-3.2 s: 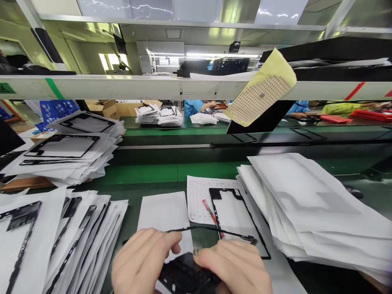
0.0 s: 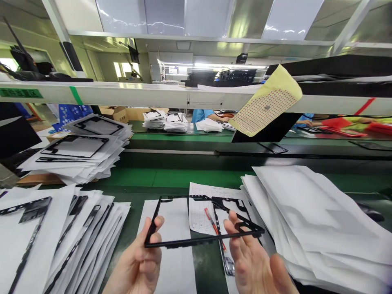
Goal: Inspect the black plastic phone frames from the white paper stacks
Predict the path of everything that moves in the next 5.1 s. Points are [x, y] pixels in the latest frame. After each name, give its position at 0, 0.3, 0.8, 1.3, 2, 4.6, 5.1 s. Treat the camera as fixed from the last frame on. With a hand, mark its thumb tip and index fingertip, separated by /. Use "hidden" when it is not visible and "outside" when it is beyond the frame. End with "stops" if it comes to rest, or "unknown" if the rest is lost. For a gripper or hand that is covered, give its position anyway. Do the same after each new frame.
black plastic frame: [201, 221] [196, 226] [179, 237] [169, 227] [186, 207] [39, 238] [39, 238]
black plastic frame: hidden hidden hidden hidden hidden [208, 231] [175, 240]
white paper sleeve: [306, 206] [306, 206] [306, 206] [306, 206] [306, 206] hidden [154, 246]
left hand: [159, 226]/[150, 224] [182, 233]/[175, 237] unknown
right hand: [268, 249]/[231, 219] [234, 235]/[222, 230] [244, 238]/[237, 246] [229, 236]/[226, 257] [209, 233]/[199, 242] [233, 229]/[227, 228] unknown

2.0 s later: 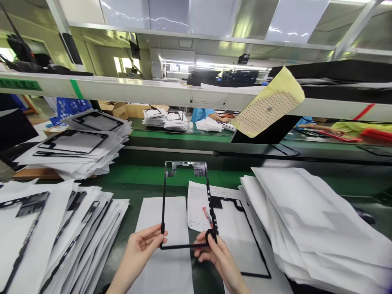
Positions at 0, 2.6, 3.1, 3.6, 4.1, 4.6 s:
black plastic frame: [187, 206] [42, 233] stops
black plastic frame: hidden [207, 230] [174, 237] [204, 241] [203, 266] [189, 260]
white paper sleeve: [306, 208] hidden [154, 243] stops
right hand: [208, 232]/[198, 240] [232, 228]/[225, 227] unknown

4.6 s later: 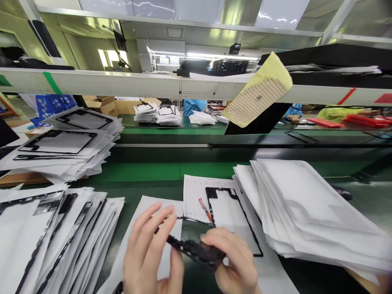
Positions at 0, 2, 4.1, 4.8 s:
black plastic frame: [184, 249] [172, 240] [169, 219] [181, 209]
right hand: [214, 246]/[203, 244] [224, 228]/[211, 257] [223, 217]/[219, 217] [207, 217]/[199, 224]

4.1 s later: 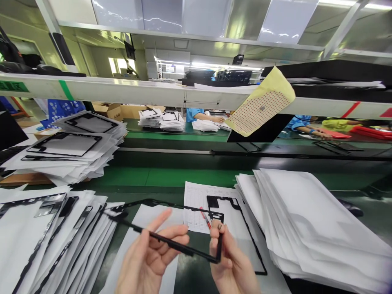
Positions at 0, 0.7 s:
black plastic frame: [168, 229] [181, 218]
right hand: [224, 230]/[220, 230] [207, 228]/[199, 234]

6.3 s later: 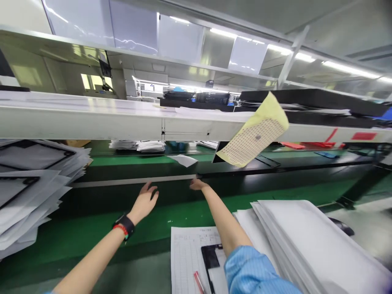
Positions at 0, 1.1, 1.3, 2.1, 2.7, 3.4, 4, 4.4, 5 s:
left hand: [158, 191]/[157, 186] [142, 253]/[146, 248] [145, 250]/[146, 248] [168, 272]/[179, 257] outside outside unknown
right hand: [187, 185]/[188, 183] [265, 219]/[263, 209] unknown

